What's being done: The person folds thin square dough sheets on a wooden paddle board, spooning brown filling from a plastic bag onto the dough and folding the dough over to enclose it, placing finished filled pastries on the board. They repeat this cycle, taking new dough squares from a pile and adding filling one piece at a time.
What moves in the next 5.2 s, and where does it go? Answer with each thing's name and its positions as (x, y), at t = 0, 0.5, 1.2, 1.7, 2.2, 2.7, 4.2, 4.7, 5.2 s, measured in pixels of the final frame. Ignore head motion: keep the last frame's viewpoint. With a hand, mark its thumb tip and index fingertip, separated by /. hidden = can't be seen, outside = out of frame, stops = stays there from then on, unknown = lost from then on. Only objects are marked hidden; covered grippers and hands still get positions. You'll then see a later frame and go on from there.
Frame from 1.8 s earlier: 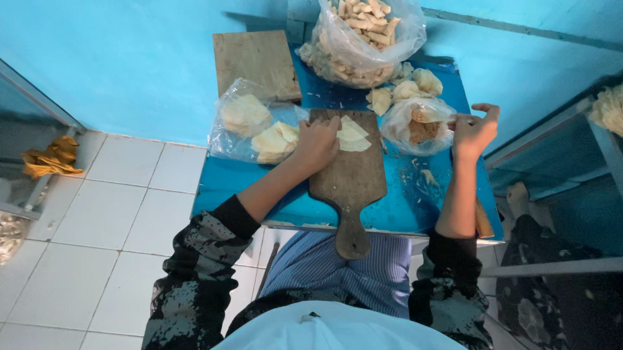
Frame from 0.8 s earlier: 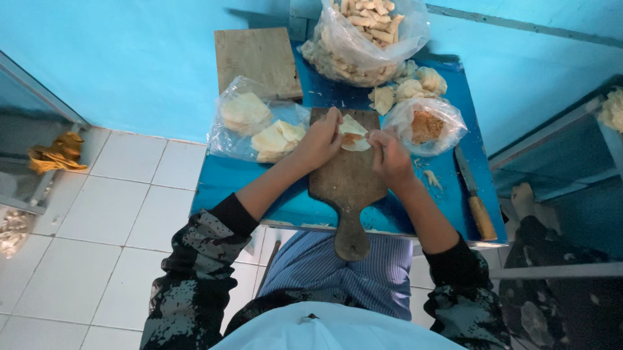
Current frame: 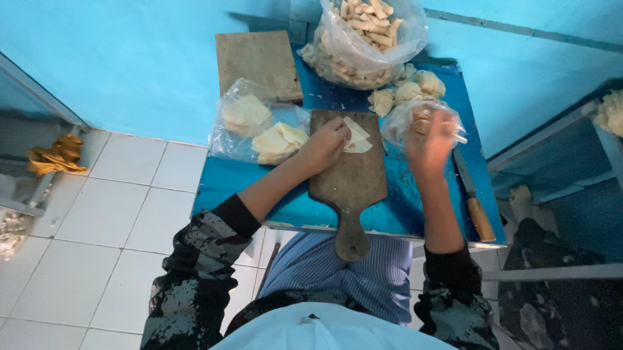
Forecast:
thin dough sheet: (356, 132) (356, 133) (356, 136) (356, 130) (354, 130) (354, 132) (347, 126) stops
left hand: (346, 141)/(346, 139) (346, 146)/(348, 142) (347, 139)/(355, 129) (348, 144)/(347, 141) (347, 155)/(347, 144) (347, 138)/(351, 134) (346, 137)/(344, 131) (343, 136)/(343, 131) (341, 129)/(343, 127)
right hand: (413, 124)/(425, 113) (367, 138)/(375, 117) (359, 147)/(366, 117) (360, 152)/(364, 124) (362, 145)/(363, 125) (361, 141)/(365, 117) (352, 139)/(353, 113) stops

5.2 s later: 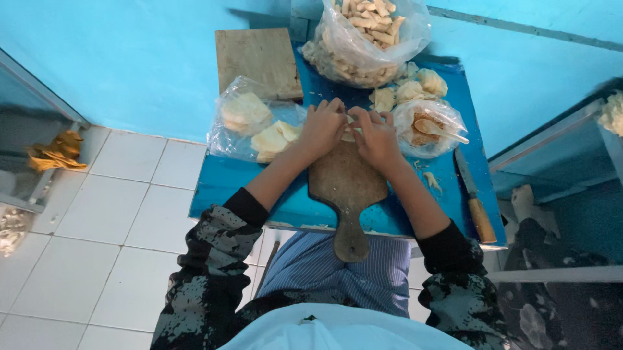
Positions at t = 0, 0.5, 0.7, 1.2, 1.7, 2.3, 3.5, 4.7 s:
plastic spoon: (438, 131) (438, 131) (438, 131) (438, 131) (438, 131) (438, 131) (442, 118) (390, 122)
thin dough sheet: (349, 121) (352, 118) (354, 118) (356, 117) (359, 120) (410, 88) hidden hidden
left hand: (342, 128)/(344, 125) (351, 123)/(348, 100) (351, 125)/(348, 98) (356, 129)/(350, 95) (356, 125)/(348, 92) (347, 117)/(339, 88) (354, 133)/(350, 115) (333, 128)/(338, 120)
right hand: (355, 133)/(352, 113) (358, 119)/(379, 94) (361, 117)/(380, 91) (365, 119)/(380, 96) (367, 121)/(373, 98) (415, 93)/(443, 77) (453, 116)/(465, 106) (413, 117)/(427, 107)

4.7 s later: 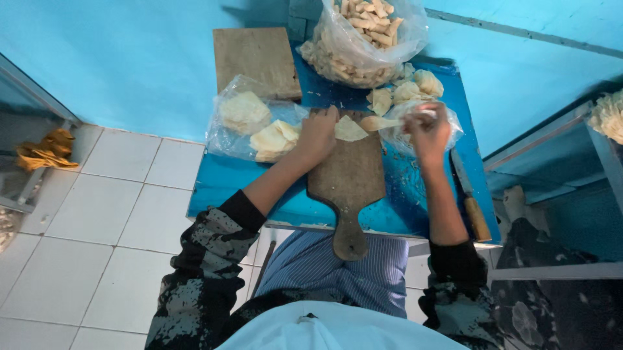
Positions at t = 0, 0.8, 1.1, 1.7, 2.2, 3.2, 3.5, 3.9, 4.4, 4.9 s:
plastic spoon: (386, 122) (377, 125) (438, 126) (426, 129) stops
left hand: (329, 128)/(335, 120) (330, 129)/(333, 113) (328, 126)/(331, 110) (335, 126)/(344, 109) (340, 128)/(349, 114) (341, 140)/(343, 132) (342, 131)/(345, 130) (339, 128)/(343, 127) (346, 134)/(340, 129) (336, 123)/(339, 124)
right hand: (408, 118)/(422, 108) (396, 121)/(407, 111) (471, 121)/(484, 107) (363, 141)/(371, 125) (356, 129)/(363, 111) (353, 134)/(358, 111) (351, 132)/(356, 111) (353, 130)/(356, 106) (350, 133)/(353, 110) (356, 125)/(352, 103)

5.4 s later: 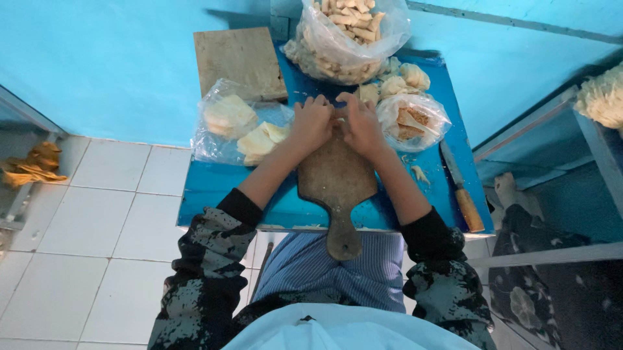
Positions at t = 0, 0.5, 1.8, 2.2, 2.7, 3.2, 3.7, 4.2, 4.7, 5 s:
stack of dough sheets: (261, 140) (261, 140) (288, 142) (307, 105) (328, 101) (330, 103) (309, 97) (298, 94) stops
torn dough sheet: hidden hidden hidden hidden hidden hidden (358, 97) (325, 130) (325, 130) (330, 124)
left hand: (330, 125)/(330, 116) (326, 120)/(327, 114) (290, 134)/(283, 121) (305, 109)/(298, 105) (324, 108)/(323, 101) (327, 106)/(326, 100) (293, 80)/(300, 80) (284, 77)/(292, 75) stops
right hand: (346, 125)/(341, 97) (346, 123)/(343, 96) (400, 71)/(404, 20) (331, 120)/(343, 93) (334, 112)/(352, 89) (341, 109)/(356, 82) (374, 95)/(387, 87) (336, 124)/(339, 102) (337, 121)/(343, 95) (336, 125)/(344, 92)

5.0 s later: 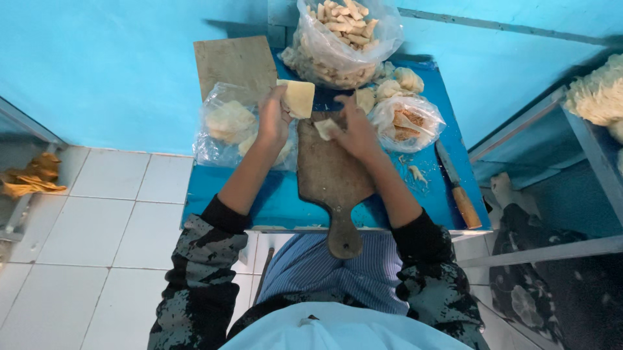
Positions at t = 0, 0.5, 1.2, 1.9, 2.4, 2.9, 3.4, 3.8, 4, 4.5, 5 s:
stack of dough sheets: (298, 98) (300, 98) (299, 98) (305, 105) (310, 104) (308, 103) (329, 111) (331, 110) (330, 107) (320, 109) (306, 129)
left hand: (282, 83)/(288, 82) (283, 84)/(287, 84) (284, 83)/(288, 82) (294, 90)/(295, 92) (299, 90)/(299, 92) (295, 90)/(297, 92) (328, 113)/(327, 113) (334, 115)/(327, 113) (332, 115)/(327, 114) (319, 101)/(319, 102) (311, 91)/(328, 113)
right hand: (333, 129)/(340, 97) (344, 128)/(341, 97) (330, 131)/(326, 108) (334, 136)/(328, 117) (344, 138)/(333, 115) (347, 133)/(340, 107) (335, 121)/(353, 93) (340, 116)/(355, 91) (335, 124)/(354, 93) (354, 111)/(368, 91) (354, 112)/(361, 93)

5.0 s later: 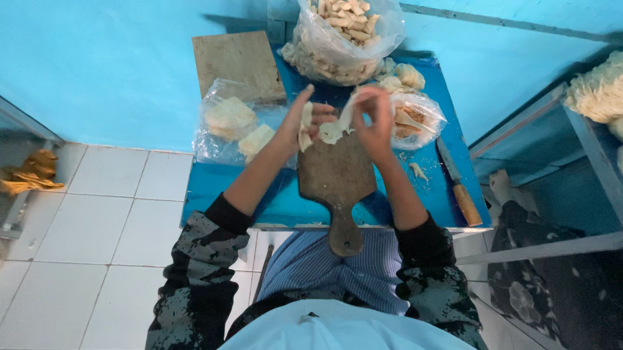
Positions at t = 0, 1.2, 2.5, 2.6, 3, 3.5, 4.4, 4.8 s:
stack of dough sheets: (306, 126) (313, 116) (317, 107) (310, 105) (316, 117) (315, 119) stops
thin dough sheet: (348, 111) (334, 144) stops
thin dough sheet: hidden hidden (345, 107) (349, 110) (338, 114) (335, 117) stops
left hand: (311, 88)/(328, 110) (330, 112)/(310, 114) (305, 97)/(308, 102) (295, 93)/(299, 95) (335, 112)/(331, 113) (333, 117)/(330, 114) (339, 119)/(332, 117) (337, 118)/(334, 119)
right hand: (354, 109)/(361, 90) (336, 126)/(343, 102) (361, 108)/(370, 95) (366, 103)/(379, 92) (347, 114)/(364, 93) (344, 117)/(355, 98) (344, 117)/(357, 94) (349, 114)/(360, 96)

